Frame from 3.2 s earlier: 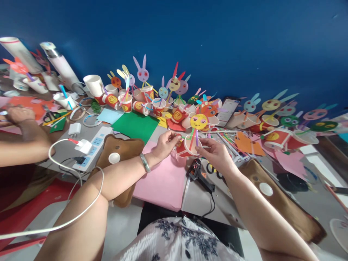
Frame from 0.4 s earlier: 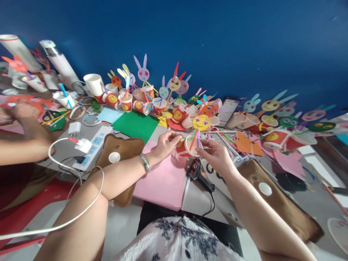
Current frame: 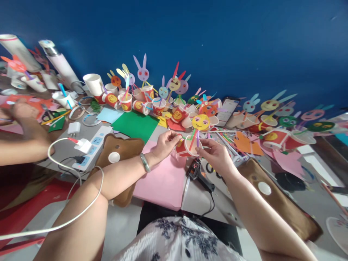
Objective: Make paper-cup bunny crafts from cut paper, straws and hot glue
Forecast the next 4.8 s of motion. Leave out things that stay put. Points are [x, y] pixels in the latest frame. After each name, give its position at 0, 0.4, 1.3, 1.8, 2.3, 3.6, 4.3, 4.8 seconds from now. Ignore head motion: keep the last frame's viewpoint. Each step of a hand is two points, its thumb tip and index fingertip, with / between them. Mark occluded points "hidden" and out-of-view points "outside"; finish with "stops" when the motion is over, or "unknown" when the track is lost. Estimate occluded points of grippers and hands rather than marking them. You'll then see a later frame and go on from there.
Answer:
red paper-cup bunny with yellow face and straws: [191, 141] [191, 141] [191, 142] [193, 142] [193, 142] [191, 140] [187, 136] [187, 135]
left hand: [183, 135]/[179, 138] [183, 135]/[180, 137] [184, 136]/[179, 138] [184, 139]/[183, 136] [185, 140]/[181, 130] [195, 157]/[190, 139] [193, 151]/[187, 140] [192, 148]/[185, 137]
right hand: [195, 146]/[195, 141] [195, 147]/[195, 141] [194, 147]/[195, 142] [196, 145]/[197, 140] [196, 146]/[197, 141] [194, 145]/[194, 140] [194, 149]/[193, 146] [192, 147]/[194, 150]

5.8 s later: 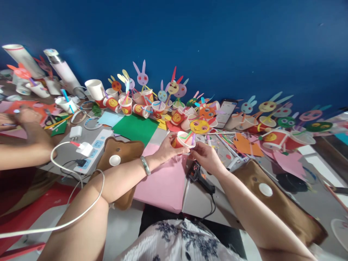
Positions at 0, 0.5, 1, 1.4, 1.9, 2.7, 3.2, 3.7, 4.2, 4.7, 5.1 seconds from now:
red paper-cup bunny with yellow face and straws: [186, 138] [187, 139] [185, 140] [185, 140] [184, 140] [185, 147] [184, 147] [184, 148] [181, 149] stops
left hand: [191, 149]/[181, 137] [179, 133]/[177, 134] [178, 131]/[174, 136] [177, 130]/[174, 135] [176, 131]/[173, 135] [185, 139]/[182, 142] [185, 138]/[185, 141] [188, 137]/[185, 147] unknown
right hand: [188, 151]/[190, 150] [190, 150]/[191, 150] [190, 149]/[193, 150] [190, 148]/[194, 151] [189, 148]/[191, 150] [191, 151]/[192, 153] [194, 152]/[188, 140] [195, 154]/[186, 143] stops

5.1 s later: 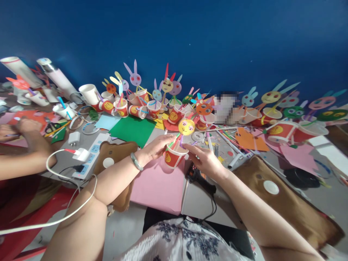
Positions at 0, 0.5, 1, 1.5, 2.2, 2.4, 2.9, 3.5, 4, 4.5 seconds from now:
red paper-cup bunny with yellow face and straws: [177, 150] [179, 147] [187, 139] [189, 138] [189, 140] [188, 140] [188, 140] [185, 143] [186, 146] [187, 151]
left hand: [179, 136]/[181, 141] [180, 135]/[179, 141] [177, 139]/[174, 134] [178, 139]/[175, 138] [178, 138]/[175, 139] [178, 138]/[175, 140] [186, 154]/[179, 132] [187, 159]/[183, 134] [187, 162]/[184, 135] [190, 167]/[186, 137]
right hand: [190, 152]/[181, 145] [191, 150]/[183, 143] [197, 148]/[191, 138] [200, 148]/[195, 137] [199, 148]/[194, 138] [199, 148]/[194, 138] [199, 150]/[194, 140] [197, 151]/[191, 143] [195, 147]/[195, 141] [190, 149]/[189, 146]

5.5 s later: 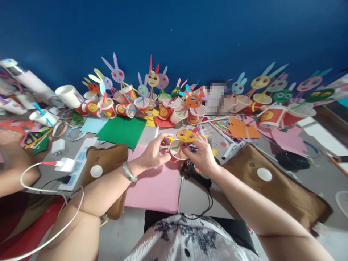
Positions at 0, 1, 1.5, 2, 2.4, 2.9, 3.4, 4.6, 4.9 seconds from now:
red paper-cup bunny with yellow face and straws: [179, 147] [181, 149] [181, 149] [181, 149] [180, 148] [179, 146] [178, 144] [189, 133] [195, 128]
left hand: [172, 153]/[174, 138] [173, 151]/[173, 141] [172, 151]/[172, 142] [169, 150]/[170, 141] [170, 149]/[169, 140] [176, 154]/[169, 134] [176, 155]/[166, 130] [165, 135]/[160, 137] [165, 135]/[162, 140]
right hand: [182, 145]/[182, 146] [181, 146]/[176, 144] [182, 148]/[175, 147] [182, 148]/[180, 152] [180, 148]/[181, 153] [181, 144]/[181, 146] [181, 142]/[181, 142] [193, 129]/[191, 129] [198, 126]/[197, 125]

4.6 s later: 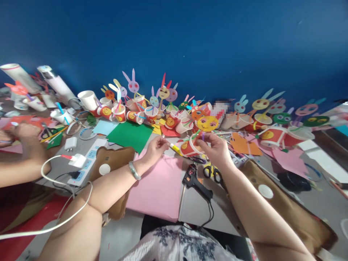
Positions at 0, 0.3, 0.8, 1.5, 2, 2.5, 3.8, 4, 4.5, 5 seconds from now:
red paper-cup bunny with yellow face and straws: [194, 143] [200, 139] [192, 145] [184, 150] [184, 150] [185, 149] [185, 159] stops
left hand: [172, 143]/[166, 144] [171, 143]/[168, 147] [176, 146]/[173, 142] [174, 144]/[174, 147] [177, 146]/[172, 149] [182, 162]/[176, 140] [187, 174]/[184, 154] [186, 175]/[184, 156] [185, 178]/[183, 156] [186, 174]/[182, 154]
right hand: [198, 140]/[196, 140] [202, 137]/[202, 137] [194, 141]/[194, 142] [187, 146]/[186, 146] [187, 146]/[187, 147] [186, 146]/[186, 147] [187, 156]/[182, 158] [187, 158]/[181, 161] [187, 160]/[179, 158] unknown

